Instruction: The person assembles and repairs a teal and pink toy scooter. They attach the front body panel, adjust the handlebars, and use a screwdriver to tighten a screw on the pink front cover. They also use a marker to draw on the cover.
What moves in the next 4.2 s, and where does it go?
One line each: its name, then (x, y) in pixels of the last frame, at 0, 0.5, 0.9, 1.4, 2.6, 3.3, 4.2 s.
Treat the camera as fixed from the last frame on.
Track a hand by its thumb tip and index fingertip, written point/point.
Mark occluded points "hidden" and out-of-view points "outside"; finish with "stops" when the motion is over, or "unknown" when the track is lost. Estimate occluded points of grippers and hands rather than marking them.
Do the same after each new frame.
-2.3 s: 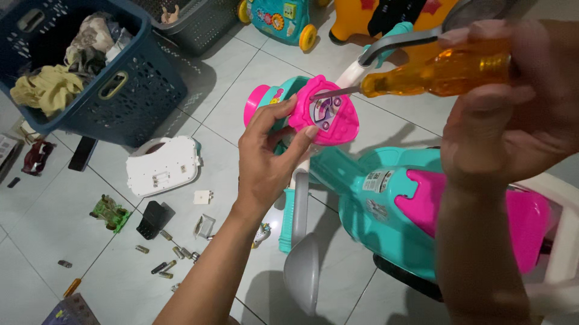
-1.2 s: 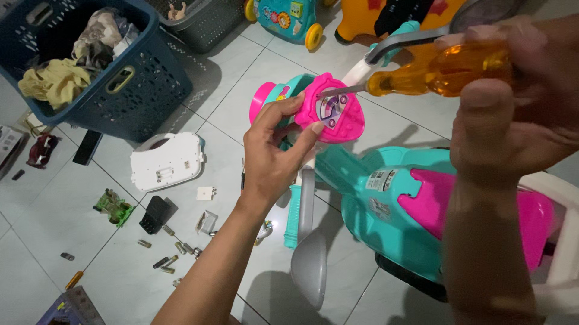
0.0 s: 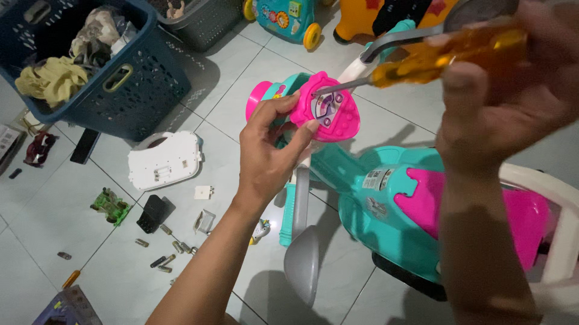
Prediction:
large screwdriver with translucent orange handle: (425, 67) (557, 75) (460, 116) (325, 248) (281, 254) hidden hidden
slim black screwdriver with orange band: (257, 190) (257, 190) (257, 190) (257, 190) (226, 194) (318, 285) (421, 294)
left hand: (315, 124)/(302, 103) (317, 127)/(301, 101) (285, 133)/(279, 108) (230, 244)/(231, 241) (222, 212)/(222, 215) outside/(273, 312) outside
right hand: (475, 84)/(517, 23) outside (524, 73)/(529, 59) (366, 218)/(368, 207) (302, 256)/(313, 244) (326, 296)/(315, 285) (456, 285)/(437, 274)

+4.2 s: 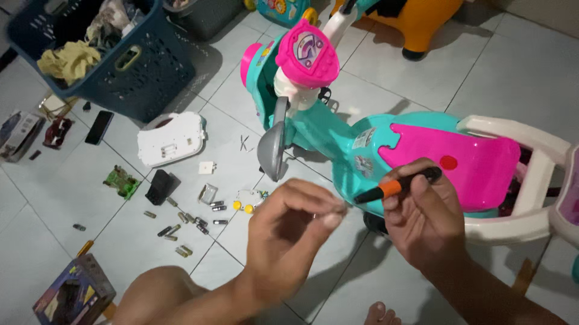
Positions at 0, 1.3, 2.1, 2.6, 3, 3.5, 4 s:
slim black screwdriver with orange band: (394, 187) (401, 174) (396, 47) (370, 18) (355, 18) (348, 22) (340, 22)
left hand: (335, 218)/(325, 210) (358, 190)/(354, 183) (257, 124)/(255, 129) (302, 54)/(290, 33) (304, 55)/(297, 39) stops
right hand: (423, 180)/(409, 175) (422, 174)/(414, 163) (400, 43)/(424, 18) (368, 13)/outside (347, 9)/outside (337, 14)/outside (333, 12)/outside

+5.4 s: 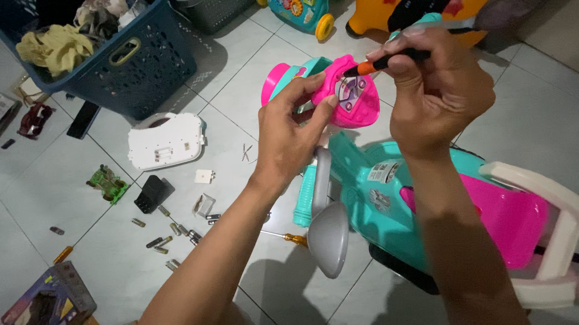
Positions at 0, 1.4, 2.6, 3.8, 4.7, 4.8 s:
slim black screwdriver with orange band: (380, 64) (386, 60) (388, 57) (390, 60) (396, 57) (395, 55)
right hand: (392, 55)/(401, 41) (399, 59)/(419, 23) (400, 46)/(412, 18) (419, 50)/(424, 34) (423, 51)/(434, 26) (425, 47)/(434, 25)

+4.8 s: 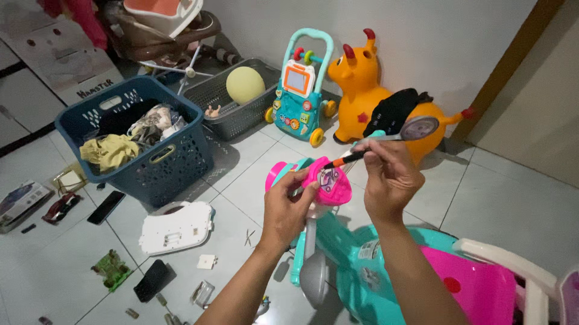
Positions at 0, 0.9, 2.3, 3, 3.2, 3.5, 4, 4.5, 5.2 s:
slim black screwdriver with orange band: (351, 158) (347, 161) (358, 156) (357, 162) (357, 157) (353, 157) (356, 164) (357, 160) (377, 157)
left hand: (317, 183)/(311, 171) (318, 184)/(311, 173) (324, 183)/(318, 171) (325, 182)/(318, 172) (325, 182)/(319, 163) (325, 174)/(324, 165) stops
right hand: (367, 154)/(370, 142) (368, 158)/(371, 149) (376, 153)/(377, 140) (369, 156)/(377, 145) (373, 159)/(379, 142) (364, 159)/(371, 142) (358, 160)/(370, 145) (369, 160)/(373, 140) (397, 157)/(408, 138)

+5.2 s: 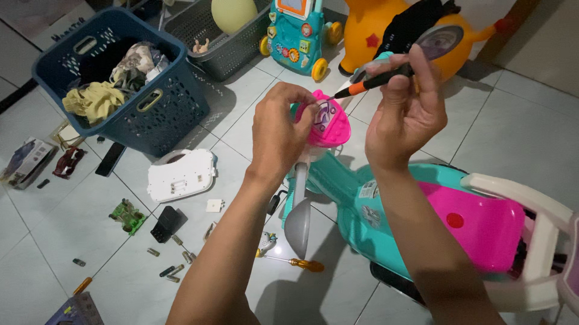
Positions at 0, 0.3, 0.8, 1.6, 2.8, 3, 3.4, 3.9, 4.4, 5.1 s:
slim black screwdriver with orange band: (371, 83) (373, 83) (379, 84) (381, 90) (370, 146) (374, 146) (378, 141) (380, 143) (380, 142) (390, 171)
pink battery cover with dial sticker: (325, 115) (323, 112) (311, 98) (292, 88) (332, 103) (338, 99) (345, 99) (346, 100) (347, 99) (344, 138)
left hand: (314, 107)/(312, 103) (312, 105)/(310, 100) (296, 91)/(297, 88) (283, 92)/(290, 85) (314, 98)/(312, 90) (303, 89)/(305, 82) (292, 93)/(302, 88) (295, 97)/(303, 88) (299, 99)/(307, 90) (300, 141)/(302, 130)
right hand: (395, 80)/(410, 54) (399, 79)/(413, 52) (410, 72)/(422, 48) (406, 63)/(398, 54) (340, 100)/(347, 94) (348, 93)/(355, 90) (356, 93)/(363, 88) (359, 94)/(364, 91) (359, 93)/(364, 90) (350, 134)/(355, 128)

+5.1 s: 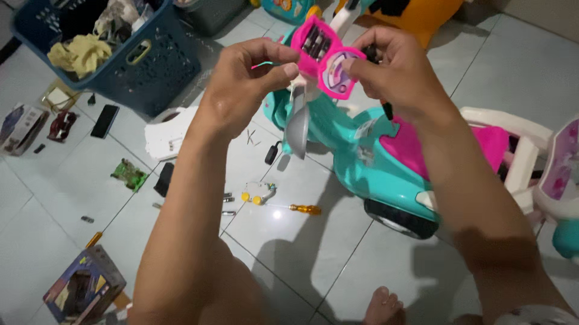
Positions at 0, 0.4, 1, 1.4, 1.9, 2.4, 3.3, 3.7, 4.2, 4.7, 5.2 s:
slim black screwdriver with orange band: (385, 104) (389, 141) (336, 208) (333, 231) (342, 241) (336, 241) (328, 227) (327, 227) (324, 221) (317, 213) (317, 213)
pink battery cover with dial sticker: (339, 72) (344, 121) (310, 196) (314, 219) (311, 237) (316, 225) stops
left hand: (293, 71)/(296, 61) (261, 146)/(261, 144) (286, 194)/(286, 193) (293, 218)/(294, 223) (292, 221)/(291, 221) (289, 223)/(290, 221) (289, 226)/(289, 227) (286, 226)/(286, 229) (249, 225)/(241, 221) (225, 230)/(228, 203) (232, 217)/(231, 201)
right hand: (345, 67)/(350, 60) (352, 118)/(352, 111) (312, 194)/(313, 191) (314, 216)/(313, 213) (311, 233)/(312, 231) (316, 224)/(321, 214) (331, 210)/(330, 210) (330, 213)/(335, 210) (331, 212)/(337, 210) (333, 214)/(342, 210) (333, 216)/(343, 213)

